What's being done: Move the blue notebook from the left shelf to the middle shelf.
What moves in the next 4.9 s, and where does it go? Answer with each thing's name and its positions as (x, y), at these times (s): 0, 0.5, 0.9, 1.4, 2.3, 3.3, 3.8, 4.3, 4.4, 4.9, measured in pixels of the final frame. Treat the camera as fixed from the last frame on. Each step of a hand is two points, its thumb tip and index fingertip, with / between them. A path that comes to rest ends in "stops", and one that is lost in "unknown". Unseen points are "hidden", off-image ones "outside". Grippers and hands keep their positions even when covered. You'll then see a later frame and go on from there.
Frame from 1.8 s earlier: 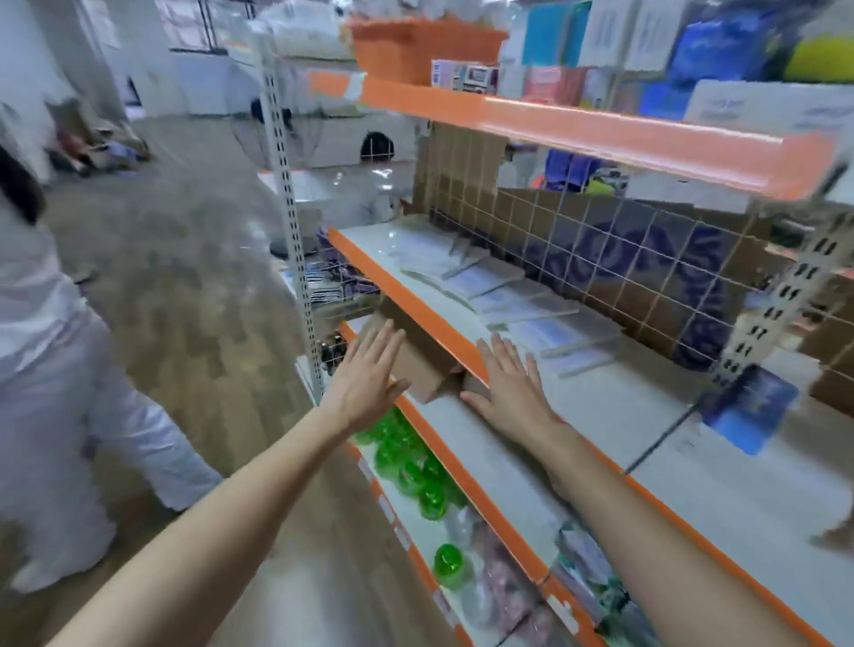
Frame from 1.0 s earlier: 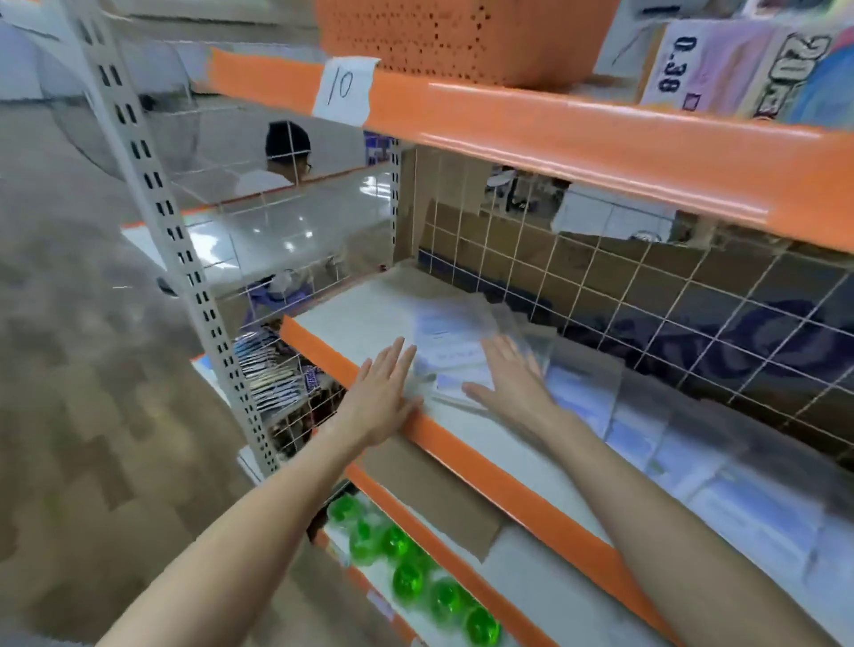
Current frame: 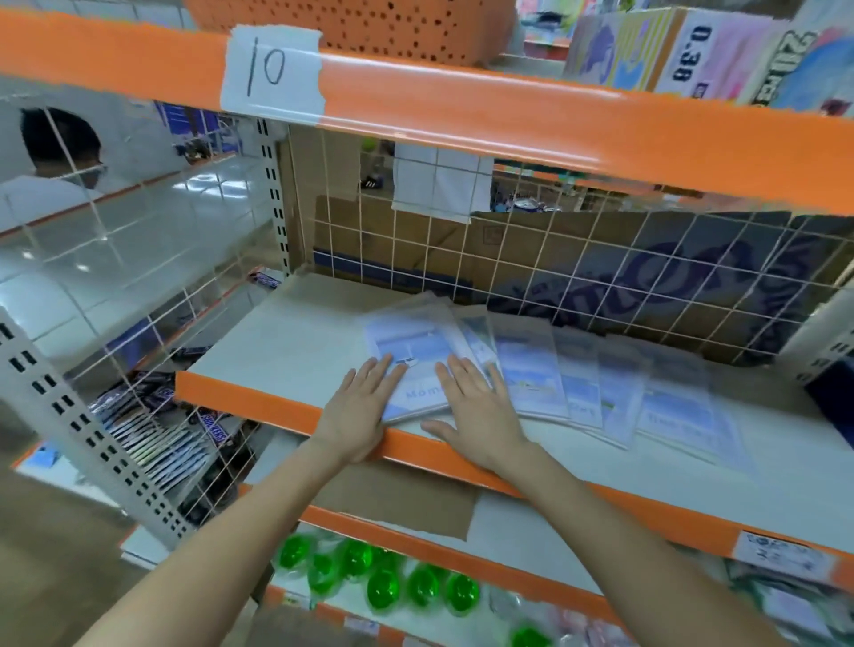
pale blue 'Moment' notebook: (416, 354) (410, 351) (427, 360) (618, 387) outside outside outside outside outside outside
left hand: (375, 405)/(400, 353) (425, 420)/(410, 363) (399, 413)/(418, 363) (599, 427)/(643, 395) outside outside outside outside outside outside
right hand: (421, 416)/(439, 357) (438, 401)/(434, 348) (471, 405)/(449, 358) (668, 456)/(664, 393) outside outside outside outside outside outside

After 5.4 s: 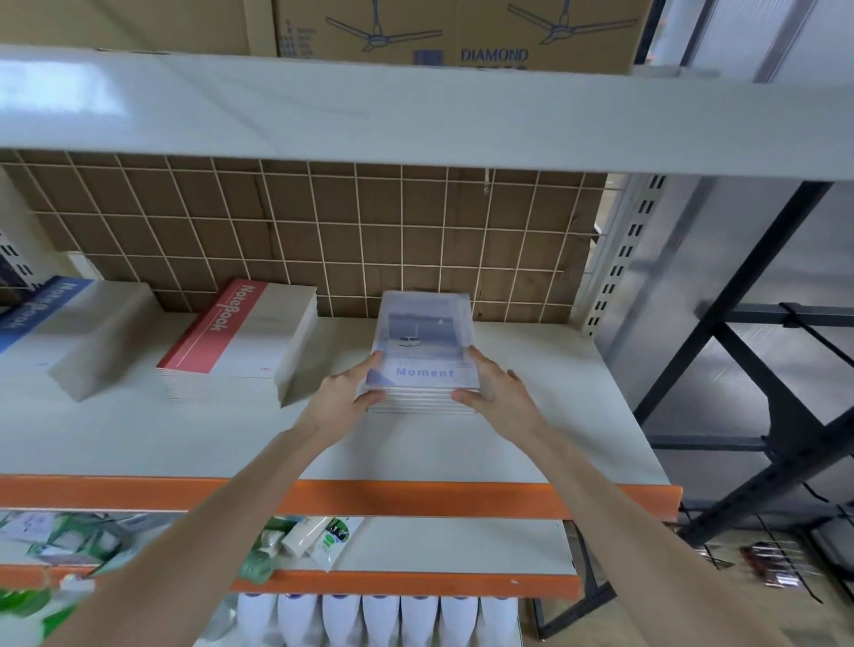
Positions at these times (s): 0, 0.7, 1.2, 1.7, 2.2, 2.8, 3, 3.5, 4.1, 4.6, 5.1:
left hand: (380, 390)/(375, 347) (388, 392)/(367, 337) (390, 401)/(368, 339) (238, 456)/(197, 399) (294, 423)/(273, 366) (370, 400)/(369, 369) (374, 406)/(372, 368) (376, 411)/(371, 366) (363, 426)/(376, 385) (359, 417)/(371, 370) (365, 420)/(369, 367)
right hand: (453, 388)/(470, 344) (459, 391)/(488, 336) (454, 395)/(477, 334) (276, 426)/(284, 348) (342, 402)/(364, 333) (482, 415)/(497, 371) (475, 413)/(474, 373) (465, 429)/(488, 371) (481, 434)/(467, 385) (475, 427)/(476, 373) (471, 428)/(484, 371)

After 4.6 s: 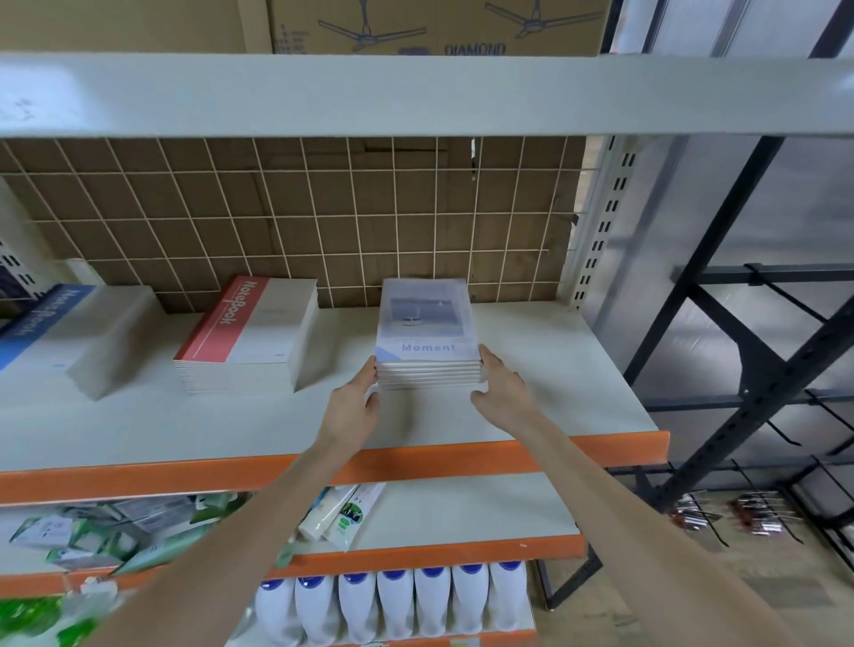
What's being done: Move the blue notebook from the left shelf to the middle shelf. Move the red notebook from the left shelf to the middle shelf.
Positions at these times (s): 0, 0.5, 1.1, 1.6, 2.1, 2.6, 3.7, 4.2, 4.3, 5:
left hand: (371, 394)/(379, 349) (376, 396)/(376, 347) (366, 391)/(382, 355) (292, 363)/(295, 315) outside outside outside outside outside outside
right hand: (479, 394)/(477, 347) (476, 396)/(484, 344) (480, 360)/(473, 334) (403, 345)/(405, 293) outside outside outside outside outside outside

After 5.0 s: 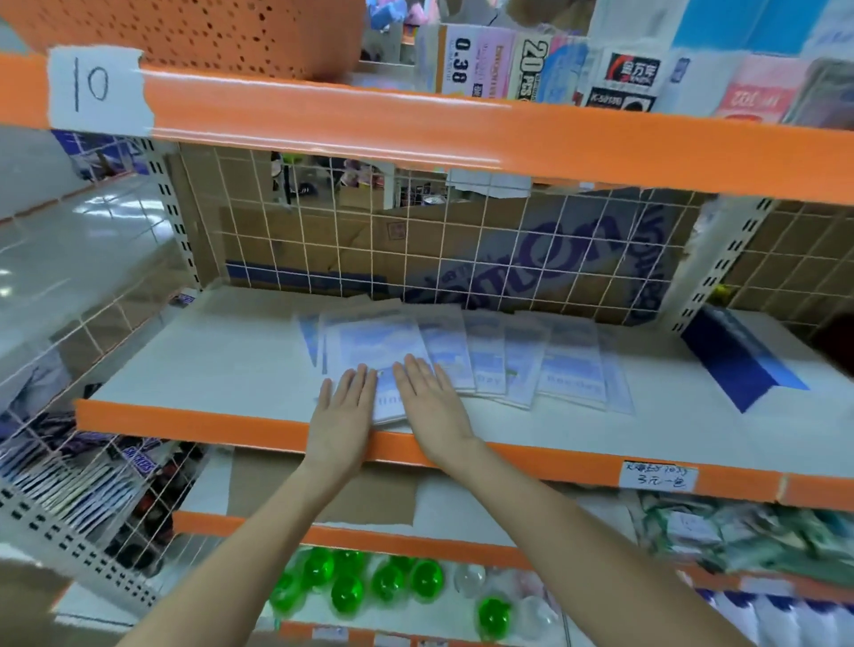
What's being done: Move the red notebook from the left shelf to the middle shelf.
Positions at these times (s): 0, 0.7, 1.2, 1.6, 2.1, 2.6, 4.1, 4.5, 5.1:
pale blue 'fine Day' notebook: (378, 358) (764, 390) outside outside outside outside outside outside outside
left hand: (353, 407)/(368, 358) (724, 424)/(780, 383) outside outside outside outside outside outside outside
right hand: (418, 394)/(399, 353) (819, 442)/(830, 387) outside outside outside outside outside outside outside

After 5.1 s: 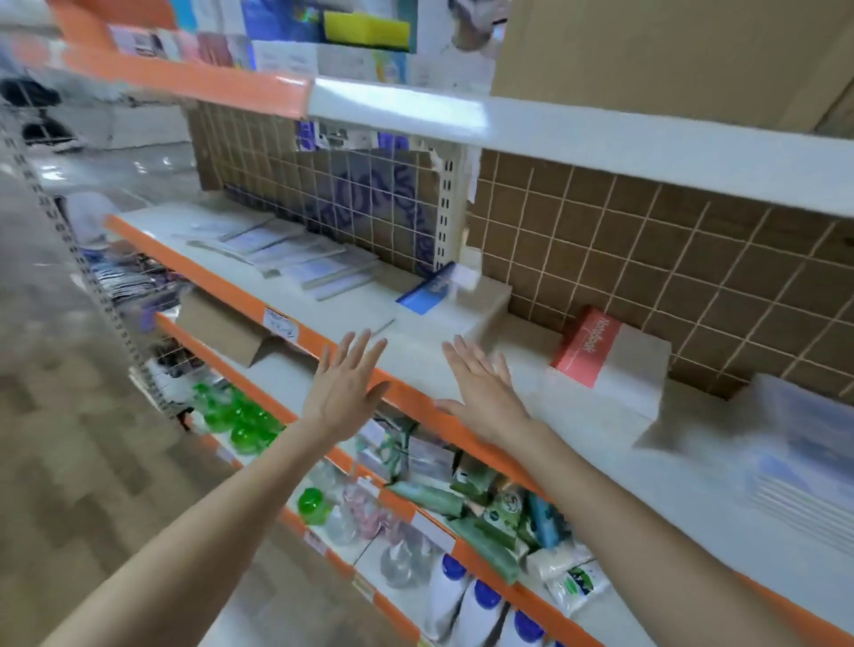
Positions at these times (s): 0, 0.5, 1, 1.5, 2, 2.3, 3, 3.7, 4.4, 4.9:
notebook with blue and yellow starry painting cover: (247, 233) (247, 233) (247, 233) (247, 233) (233, 237) (234, 237) (380, 315) (733, 467) (852, 469) (849, 463)
left hand: (387, 375)/(382, 330) (201, 323)/(191, 290) (176, 253)/(161, 227) (207, 248)/(209, 218) (192, 246)/(210, 224) (193, 240)/(212, 224) (311, 332)/(342, 325) (656, 451)/(713, 472) (804, 516)/outside (799, 498)/(808, 447)
right hand: (431, 395)/(445, 336) (249, 322)/(266, 279) (210, 249)/(228, 222) (207, 250)/(232, 218) (214, 248)/(222, 226) (218, 251)/(225, 225) (345, 355)/(373, 310) (739, 569)/(785, 502) outside outside

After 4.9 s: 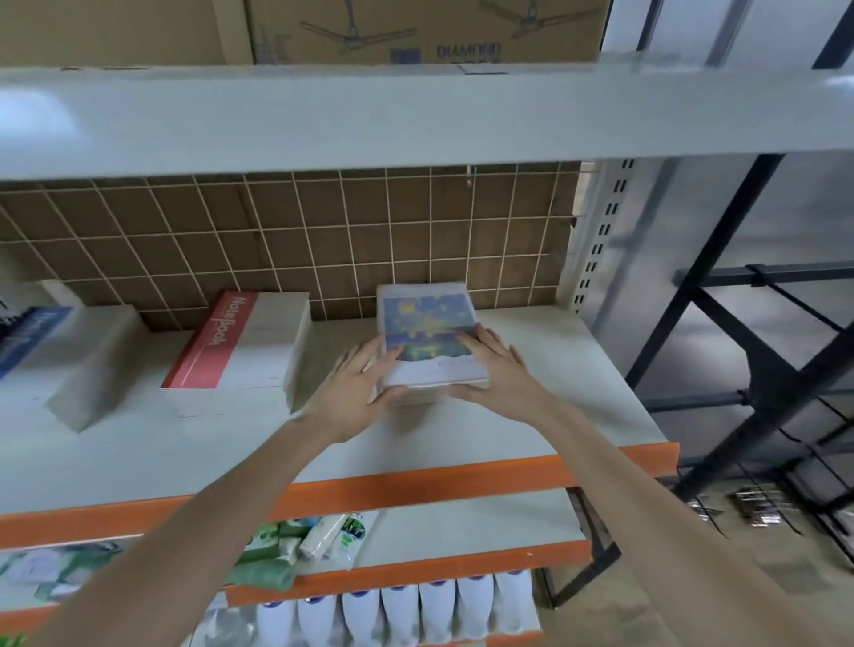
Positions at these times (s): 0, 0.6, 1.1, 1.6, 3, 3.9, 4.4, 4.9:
left hand: (399, 384)/(396, 339) (388, 381)/(378, 353) (380, 380)/(374, 360) (380, 382)/(375, 361) (377, 380)/(374, 361) (245, 430)/(253, 394) outside outside
right hand: (446, 385)/(459, 330) (470, 376)/(480, 343) (476, 372)/(482, 340) (481, 372)/(483, 345) (478, 376)/(483, 346) (356, 348)/(361, 306) outside outside

